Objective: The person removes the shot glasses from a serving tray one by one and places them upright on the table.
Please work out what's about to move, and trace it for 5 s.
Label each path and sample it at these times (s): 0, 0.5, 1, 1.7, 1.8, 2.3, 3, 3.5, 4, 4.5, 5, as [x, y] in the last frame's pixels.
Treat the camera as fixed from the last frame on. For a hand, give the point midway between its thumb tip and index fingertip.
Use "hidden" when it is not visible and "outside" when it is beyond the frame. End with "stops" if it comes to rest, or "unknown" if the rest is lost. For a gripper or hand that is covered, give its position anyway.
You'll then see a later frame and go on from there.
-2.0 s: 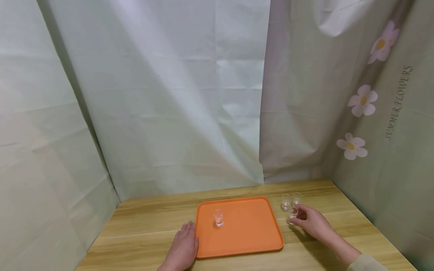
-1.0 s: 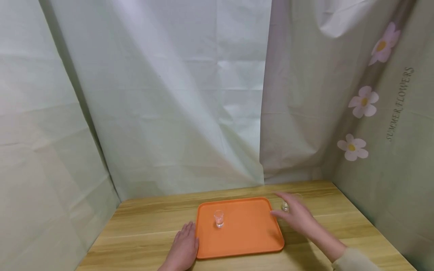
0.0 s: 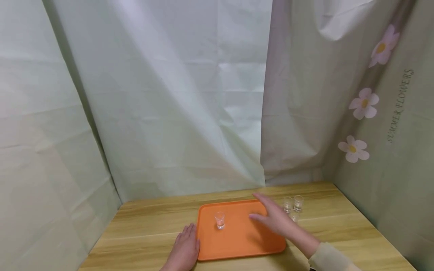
clear shot glass: [220, 221] [220, 221] [220, 221] [220, 221] [220, 221] [220, 221] [220, 220] [221, 219] [222, 219] [227, 218] [237, 217]
right hand: [244, 204] [234, 207] [225, 210] [216, 213] [215, 213] [213, 214] [210, 218] [211, 221] [212, 220] [217, 218] [226, 216]

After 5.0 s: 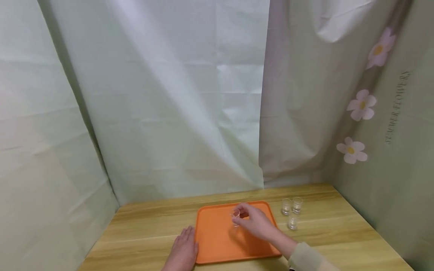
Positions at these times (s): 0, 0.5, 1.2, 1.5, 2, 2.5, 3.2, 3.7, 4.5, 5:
clear shot glass: [236, 218] [248, 214] [270, 205] [278, 202] [291, 200] [301, 199] [309, 210] [306, 215] stops
right hand: [225, 218] [237, 214] [260, 203] [268, 200] [282, 198] [292, 198] [299, 207] [297, 213] stops

